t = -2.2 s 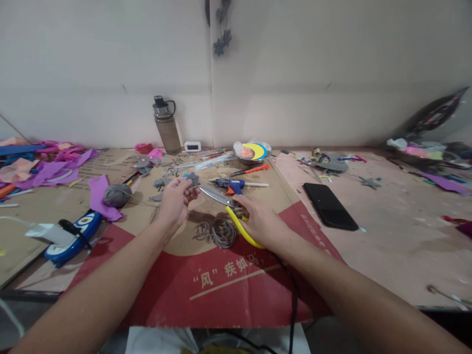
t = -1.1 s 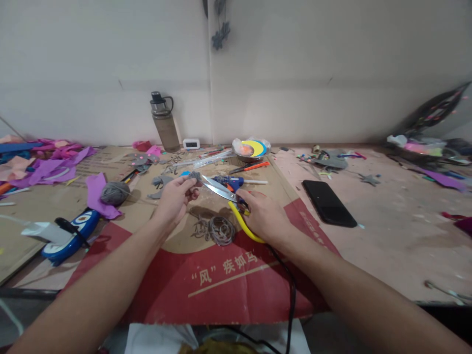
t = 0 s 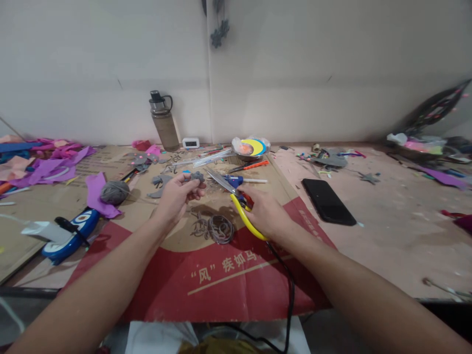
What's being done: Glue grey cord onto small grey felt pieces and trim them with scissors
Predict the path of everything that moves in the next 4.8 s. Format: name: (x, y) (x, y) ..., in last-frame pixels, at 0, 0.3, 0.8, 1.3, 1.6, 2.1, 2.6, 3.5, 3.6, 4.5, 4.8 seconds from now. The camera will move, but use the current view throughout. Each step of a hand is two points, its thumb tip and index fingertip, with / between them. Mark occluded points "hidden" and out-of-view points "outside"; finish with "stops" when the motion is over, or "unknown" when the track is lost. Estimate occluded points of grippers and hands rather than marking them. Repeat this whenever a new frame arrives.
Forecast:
left hand: (202, 180)/(197, 181) (201, 180)/(198, 182) (200, 177)/(197, 181) (204, 182)/(202, 184) (205, 184)/(203, 187) (202, 186)/(199, 187) (200, 189)/(200, 189) (197, 180)/(191, 183) (196, 181)/(188, 183) stops

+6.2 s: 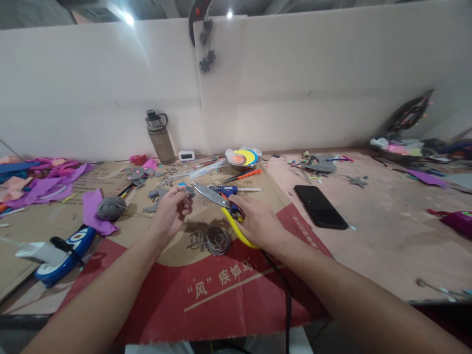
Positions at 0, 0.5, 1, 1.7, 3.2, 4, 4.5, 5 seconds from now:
left hand: (193, 195)/(186, 193) (193, 194)/(188, 191) (195, 194)/(193, 192) (196, 195)/(193, 193) (196, 193)/(194, 190) (197, 196)/(194, 185) stops
right hand: (228, 215)/(227, 200) (230, 213)/(231, 200) (229, 217)/(229, 204) (231, 215)/(230, 206) (228, 211)/(228, 200) (228, 211)/(229, 199) (228, 216)/(230, 206) (234, 217)/(235, 210)

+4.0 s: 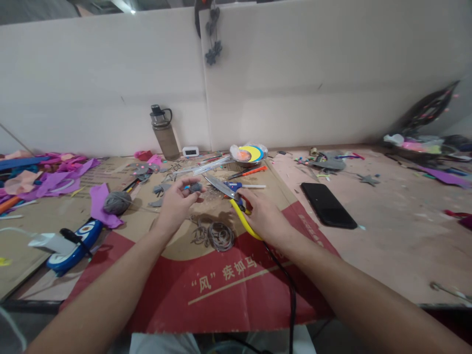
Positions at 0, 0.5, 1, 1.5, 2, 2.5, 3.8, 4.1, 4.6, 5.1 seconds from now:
yellow-handled scissors: (234, 197) (234, 202) (236, 205) (230, 211) (230, 214) (229, 221) stops
small grey felt star: (195, 188) (190, 187) (190, 186) (188, 185) (178, 179) (198, 180) (217, 189) stops
left hand: (202, 191)/(198, 180) (198, 193)/(194, 180) (199, 192)/(197, 179) (196, 190)/(193, 176) (192, 180)/(184, 173) (207, 182)/(204, 182) (218, 192)/(213, 193) (219, 192)/(212, 196) stops
right hand: (233, 207)/(234, 195) (232, 212)/(235, 202) (238, 213)/(239, 206) (238, 219)/(235, 207) (240, 221)/(233, 209) (219, 178)/(217, 176) (222, 190)/(223, 187) (225, 190)/(225, 190) (224, 190)/(222, 192) (223, 192)/(221, 193)

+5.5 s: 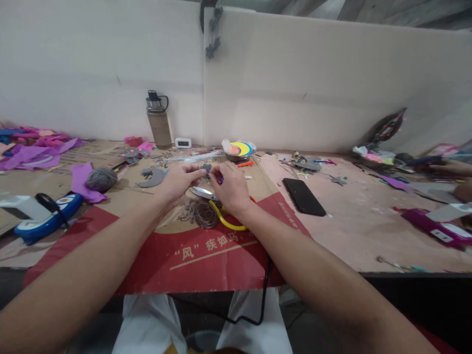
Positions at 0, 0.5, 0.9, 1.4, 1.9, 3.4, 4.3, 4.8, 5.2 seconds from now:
yellow-handled scissors: (214, 198) (214, 198) (214, 198) (214, 198) (214, 198) (213, 201) (205, 172) (208, 175) (209, 175)
small grey felt star: (206, 169) (206, 170) (207, 170) (209, 170) (207, 170) (187, 158) (177, 151) (179, 153) (180, 156)
left hand: (209, 172)/(203, 177) (209, 172)/(202, 177) (211, 174)/(205, 176) (212, 175)/(207, 178) (210, 173)/(205, 176) (186, 159)/(184, 160) (178, 153)/(176, 154) (181, 153)/(177, 155) (180, 157)/(178, 158)
right hand: (211, 173)/(211, 176) (212, 173)/(210, 176) (213, 172)/(212, 174) (214, 174)/(214, 175) (213, 171)/(213, 172) (232, 211)/(226, 202) (214, 185)/(208, 170) (213, 184)/(212, 173) (218, 186)/(213, 174)

